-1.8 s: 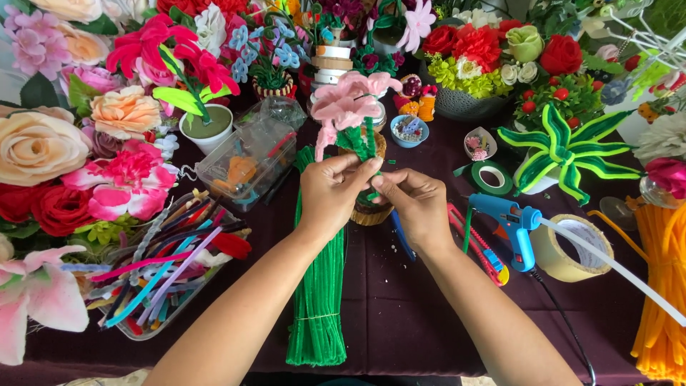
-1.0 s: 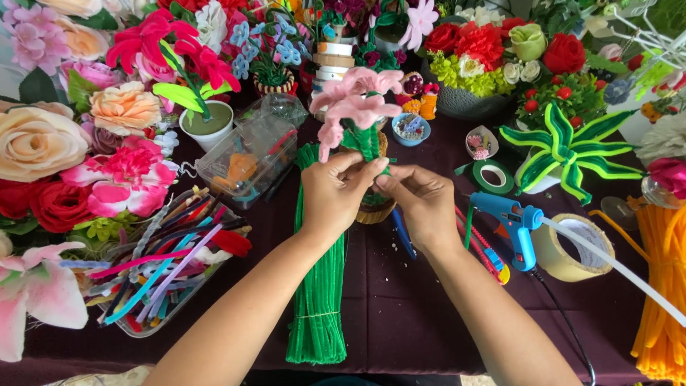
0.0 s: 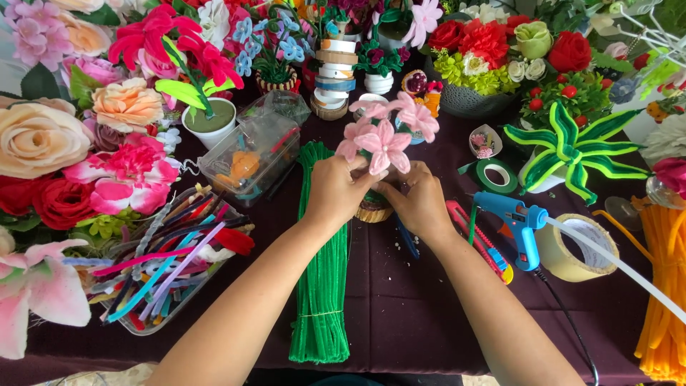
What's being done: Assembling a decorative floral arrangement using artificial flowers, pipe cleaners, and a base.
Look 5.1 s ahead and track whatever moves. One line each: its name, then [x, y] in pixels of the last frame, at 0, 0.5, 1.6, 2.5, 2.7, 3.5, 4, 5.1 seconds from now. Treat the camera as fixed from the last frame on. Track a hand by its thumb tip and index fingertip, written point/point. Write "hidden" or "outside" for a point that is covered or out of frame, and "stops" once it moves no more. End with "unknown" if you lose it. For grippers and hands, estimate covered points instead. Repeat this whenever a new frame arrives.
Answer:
pink pipe-cleaner flower bunch: [384, 136] [388, 150] [381, 161] [381, 170] [383, 169] [386, 161] stops
small brown pot with green filling: [373, 205] [373, 205] [373, 205] [373, 205] [373, 205] [372, 203] [370, 202] [370, 191]
left hand: [385, 170]/[378, 175] [380, 175]/[371, 174] [365, 184]/[354, 186] [367, 188]/[350, 181] [366, 186]/[350, 177] [366, 186]/[359, 128] [370, 196]/[361, 162] [389, 214]/[345, 138]

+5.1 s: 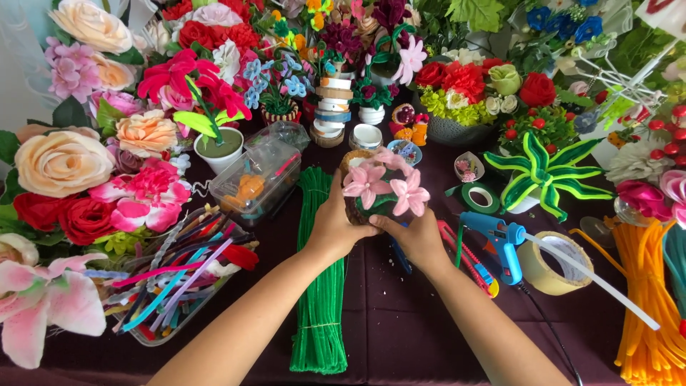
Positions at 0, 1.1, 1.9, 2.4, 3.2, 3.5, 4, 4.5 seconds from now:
pink pipe-cleaner flower bunch: [385, 186] [394, 189] [387, 190] [393, 190] [389, 193] [390, 191] [372, 171] [393, 180]
small brown pot with green filling: [367, 210] [371, 216] [371, 216] [373, 215] [374, 221] [375, 221] [368, 206] [370, 215]
left hand: [385, 231]/[344, 163] [382, 233]/[368, 185] [384, 235]/[384, 190] [389, 233]/[383, 181] [393, 246]/[387, 192] [394, 242]/[389, 189] [385, 228]/[360, 174] [390, 240]/[367, 185]
right hand: [366, 214]/[384, 198] [379, 211]/[385, 203] [381, 211]/[386, 203] [389, 205]/[392, 204] [384, 195]/[394, 193] [398, 182]/[404, 190] [417, 192]/[437, 171] [378, 202]/[385, 201]

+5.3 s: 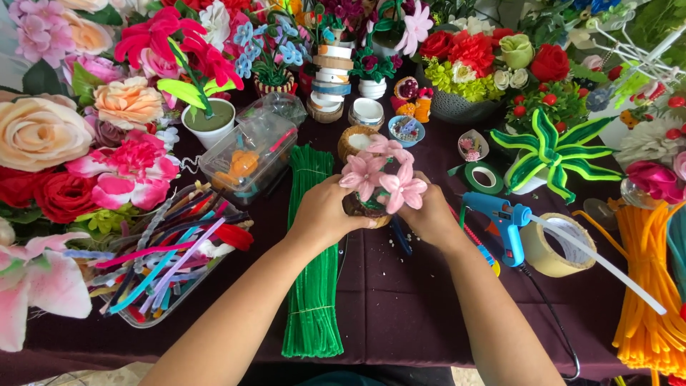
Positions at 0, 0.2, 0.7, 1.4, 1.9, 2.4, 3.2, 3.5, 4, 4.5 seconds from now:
left hand: [375, 228]/[364, 190] [380, 225]/[365, 182] [364, 227]/[356, 187] [366, 221]/[363, 195] [364, 223]/[364, 202] [351, 225]/[341, 193] [370, 227]/[350, 157] [377, 232]/[353, 154] [380, 223]/[352, 135] [379, 224]/[349, 138]
right hand: [385, 201]/[390, 196] [386, 204]/[387, 195] [391, 200]/[395, 200] [400, 201]/[405, 206] [397, 200]/[398, 201] [389, 199]/[384, 190] [363, 205]/[378, 180] [375, 202]/[384, 188] [368, 187]/[380, 166] [384, 196]/[387, 191]

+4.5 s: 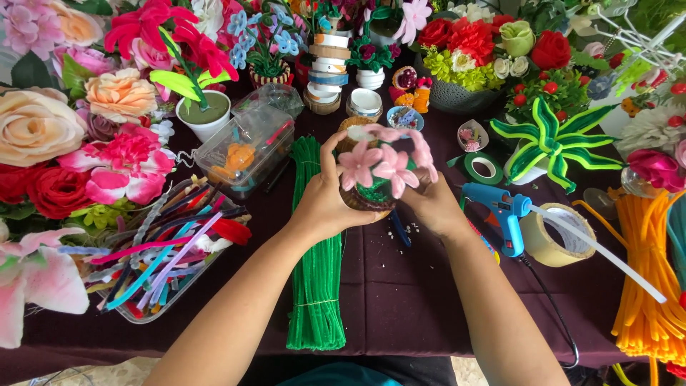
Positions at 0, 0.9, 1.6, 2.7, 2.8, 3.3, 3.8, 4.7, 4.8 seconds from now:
pink pipe-cleaner flower bunch: [386, 161] [375, 147] [388, 169] [398, 151] [386, 145] [331, 91] [324, 87] [346, 115] [359, 119]
small brown pot with green filling: [369, 193] [359, 184] [369, 198] [366, 209] [366, 209] [419, 151] [435, 149] stops
small tan pot with white filling: [359, 133] [359, 133] [359, 133] [359, 133] [359, 133] [359, 133] [359, 133] [364, 196] [367, 204]
left hand: [378, 216]/[346, 129] [376, 201]/[327, 122] [381, 223]/[347, 139] [375, 197]/[378, 185] [365, 186]/[367, 176] [326, 152]/[324, 135] [328, 150]/[327, 134] [358, 169]/[356, 159] [364, 173]/[361, 166]
right hand: [382, 188]/[385, 183] [376, 192]/[387, 157] [372, 172]/[384, 159] [367, 183]/[375, 165] [365, 203]/[386, 173] [396, 164]/[435, 125] [354, 153]/[380, 103] [358, 225]/[367, 159] [369, 194]/[373, 155]

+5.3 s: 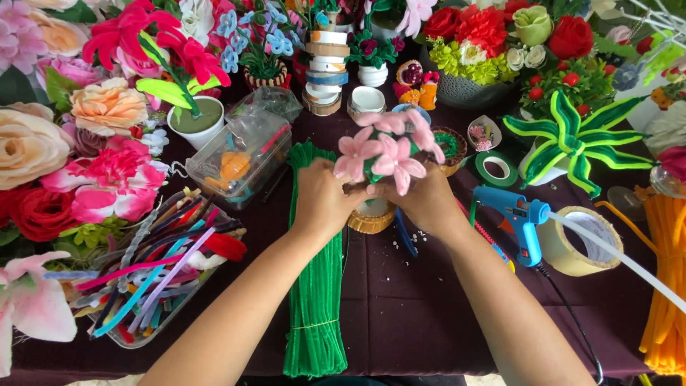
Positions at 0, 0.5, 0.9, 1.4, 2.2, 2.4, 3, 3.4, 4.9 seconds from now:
pink pipe-cleaner flower bunch: [387, 150] [382, 163] [380, 164] [383, 160] [378, 165] stops
left hand: [371, 191]/[355, 188] [353, 197]/[344, 198] [368, 203]/[357, 197] [374, 197]/[356, 191] [374, 201]/[350, 187] [369, 201]/[354, 189] [370, 201]/[357, 169] [363, 202]/[352, 185] [361, 200]/[351, 204]
right hand: [364, 189]/[372, 167] [372, 188]/[382, 181] [371, 191]/[378, 180] [379, 196]/[392, 187] [373, 195]/[383, 189] [368, 198]/[382, 187] [364, 201]/[375, 192] [382, 199]/[390, 188] [384, 214]/[391, 211]

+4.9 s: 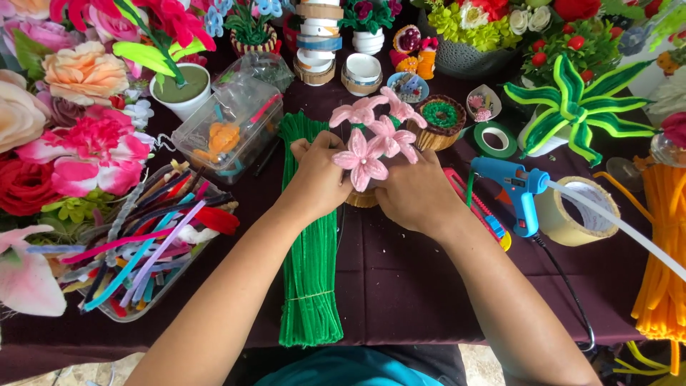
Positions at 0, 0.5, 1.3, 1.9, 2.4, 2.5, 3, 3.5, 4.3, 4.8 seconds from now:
pink pipe-cleaner flower bunch: [376, 137] [373, 136] [372, 139] [373, 142] [373, 146] [374, 148] [377, 147] [370, 147] [356, 145] [368, 142]
left hand: [356, 173]/[346, 178] [355, 172]/[345, 175] [356, 182]/[347, 170] [361, 201]/[348, 167] [362, 201]/[343, 174] [364, 201]/[346, 172] [354, 199]/[346, 166] [359, 195]/[349, 164] [363, 189]/[337, 153] [364, 197]/[348, 172]
right hand: [380, 188]/[387, 184] [380, 190]/[386, 184] [386, 177]/[387, 168] [369, 178]/[381, 162] [366, 175]/[380, 156] [365, 176]/[378, 156] [372, 179]/[375, 159] [373, 181]/[378, 163] [365, 180]/[381, 166] [371, 179]/[378, 162]

